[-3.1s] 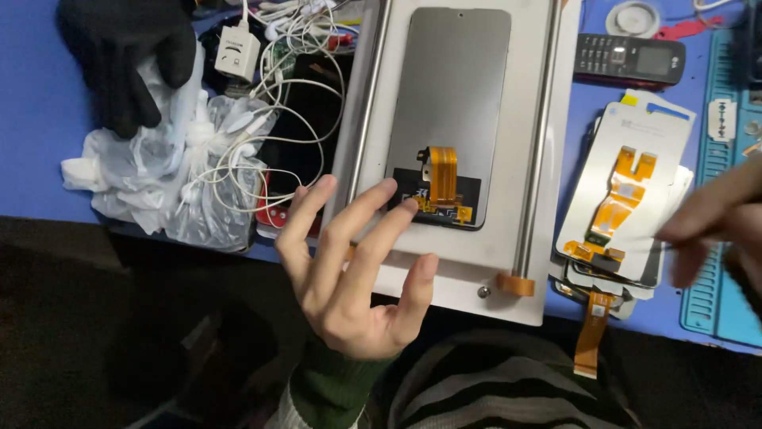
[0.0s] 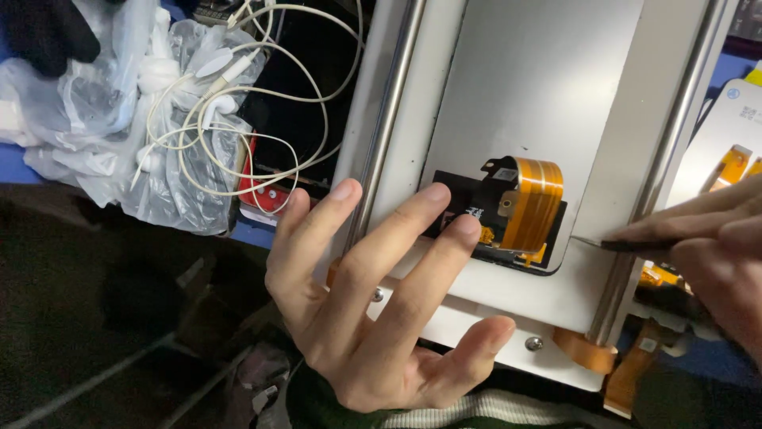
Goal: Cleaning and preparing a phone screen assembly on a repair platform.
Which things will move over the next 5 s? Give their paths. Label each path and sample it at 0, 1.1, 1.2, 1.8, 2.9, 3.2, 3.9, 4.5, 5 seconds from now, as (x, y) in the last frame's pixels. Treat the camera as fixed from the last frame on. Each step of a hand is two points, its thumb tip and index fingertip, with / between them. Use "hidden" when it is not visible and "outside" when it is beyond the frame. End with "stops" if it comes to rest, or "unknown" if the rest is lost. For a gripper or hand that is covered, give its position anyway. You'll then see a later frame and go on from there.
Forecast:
black metal tweezers: hidden (650, 269) (643, 264) (651, 276) (667, 256) (652, 263) (664, 233) (654, 260) (655, 243)
left hand: (502, 315)/(464, 227) (499, 318)/(464, 232) (497, 317)/(462, 231) (498, 319)/(463, 233) (496, 319)/(463, 235) (499, 321)/(465, 237) (499, 322)/(467, 238) (497, 330)/(465, 242) (502, 330)/(467, 242)

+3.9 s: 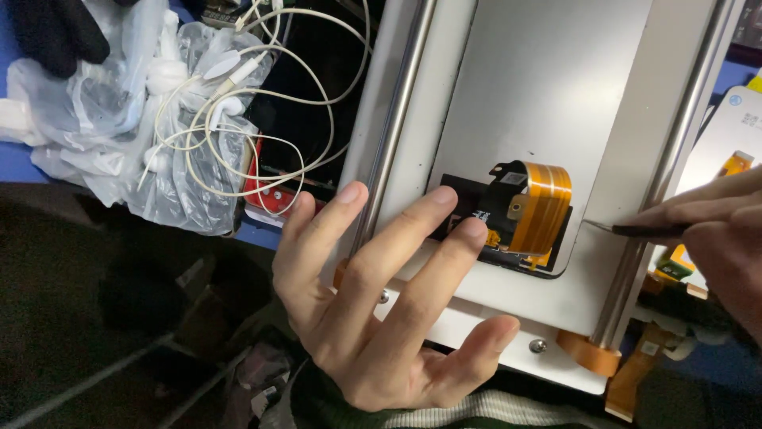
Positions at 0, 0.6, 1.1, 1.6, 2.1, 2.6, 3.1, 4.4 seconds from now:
black metal tweezers: (662, 232) (653, 259) (654, 242) (657, 248) (659, 245) (667, 228) (665, 236) (671, 221)
right hand: (661, 243)/(641, 242) (656, 260)/(649, 260) (671, 248)/(647, 250) (738, 247)/(713, 244) (666, 243)/(641, 250) (676, 240)/(639, 240) (672, 240)/(644, 237) (667, 241)/(637, 237)

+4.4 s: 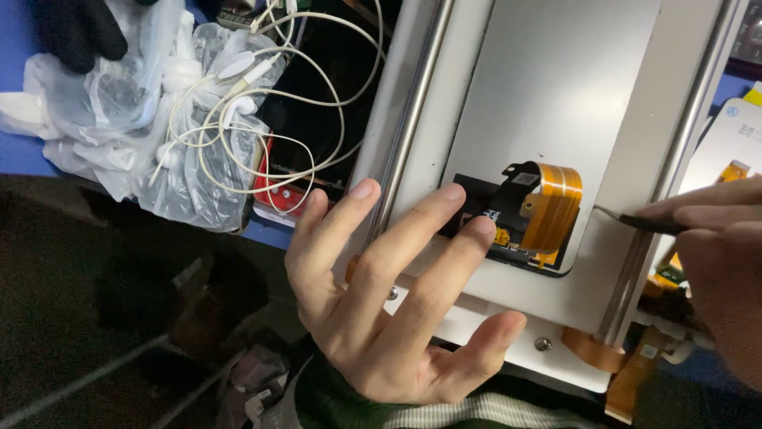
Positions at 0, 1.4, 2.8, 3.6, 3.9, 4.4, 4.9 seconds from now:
black metal tweezers: (669, 228) (672, 246) (668, 248) (681, 203) (675, 208) (671, 225) (673, 221)
right hand: (665, 247)/(636, 244) (676, 241)/(645, 249) (662, 235)/(635, 244) (664, 246)/(639, 240) (664, 241)/(636, 234) (672, 236)/(647, 235) (657, 233)/(645, 229)

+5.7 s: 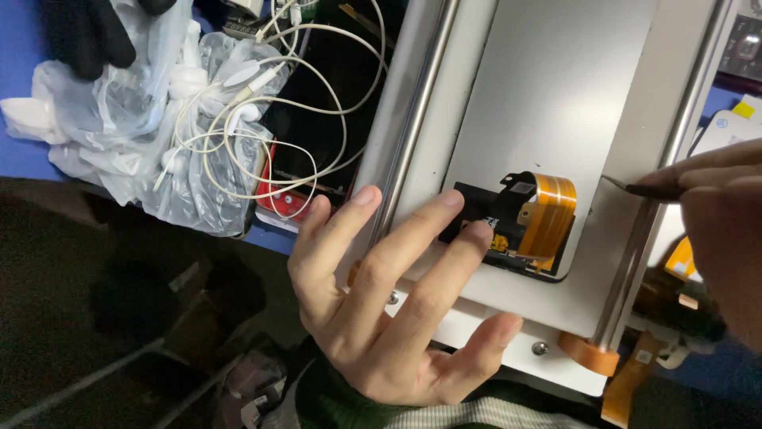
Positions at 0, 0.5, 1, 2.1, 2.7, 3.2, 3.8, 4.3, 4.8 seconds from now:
black metal tweezers: (671, 194) (665, 220) (671, 211) (676, 199) (678, 207) (677, 198) (672, 199) (670, 210) (668, 206)
right hand: (654, 228)/(647, 229) (663, 231)/(642, 234) (673, 217)/(647, 214) (689, 191)/(657, 189) (668, 220)/(648, 219) (690, 218)/(656, 222) (685, 214)/(676, 239) (689, 231)/(652, 233) (699, 219)/(646, 214)

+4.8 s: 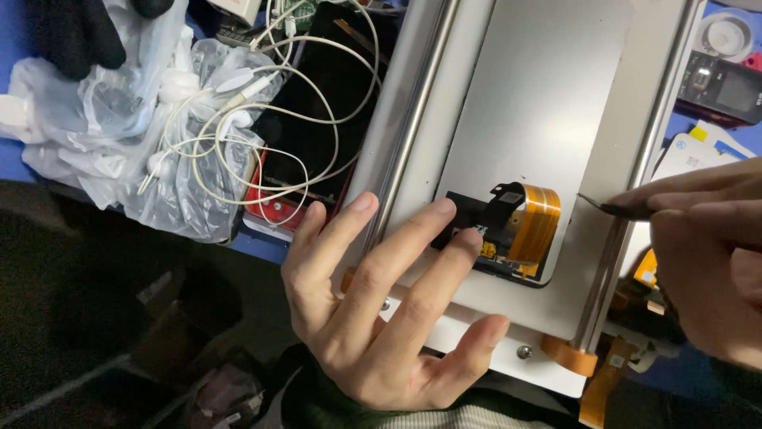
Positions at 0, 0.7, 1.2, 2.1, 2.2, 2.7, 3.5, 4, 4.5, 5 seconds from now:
black metal tweezers: (645, 214) (652, 239) (645, 239) (688, 324) (674, 410) outside outside (695, 372) (693, 414) outside
left hand: (503, 308)/(467, 241) (499, 312)/(466, 242) (496, 312)/(465, 240) (514, 356)/(489, 299) (599, 411)/(591, 402) outside (332, 394)/(313, 390) (258, 323)/(262, 336) (244, 306)/(213, 275) (252, 311)/(240, 296)
right hand: (673, 227)/(626, 222) (670, 246)/(671, 230) (651, 254)/(642, 262) (704, 297)/(690, 294) (705, 414)/(736, 390) outside (723, 306)/(669, 217) (665, 368)/(610, 258) (675, 416)/(621, 308) outside/(582, 358)

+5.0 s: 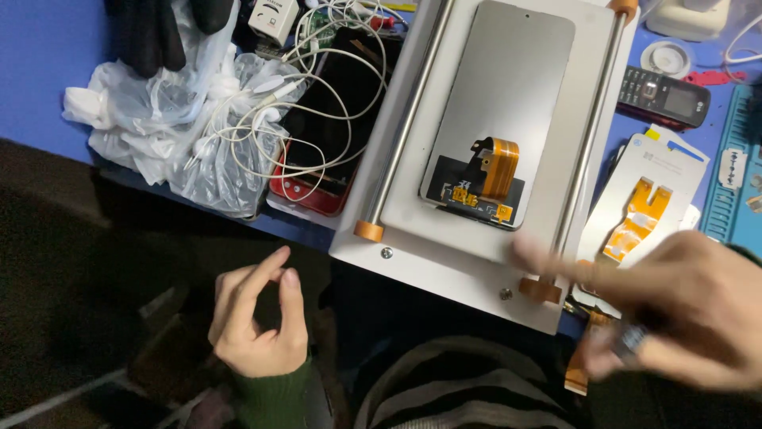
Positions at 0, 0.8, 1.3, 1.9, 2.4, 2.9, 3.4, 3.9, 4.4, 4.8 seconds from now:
black metal tweezers: (631, 338) hidden hidden (639, 212) (613, 214) (613, 239) (616, 209) (618, 206) (621, 204) (620, 193)
left hand: (285, 268)/(279, 249) (495, 197)/(467, 126) (496, 214)/(479, 175) (500, 225)/(475, 188) (503, 233)/(479, 191) (504, 230)/(482, 189) (503, 231)/(481, 191) stops
right hand: (602, 345)/(549, 275) (660, 344)/(592, 306) unknown

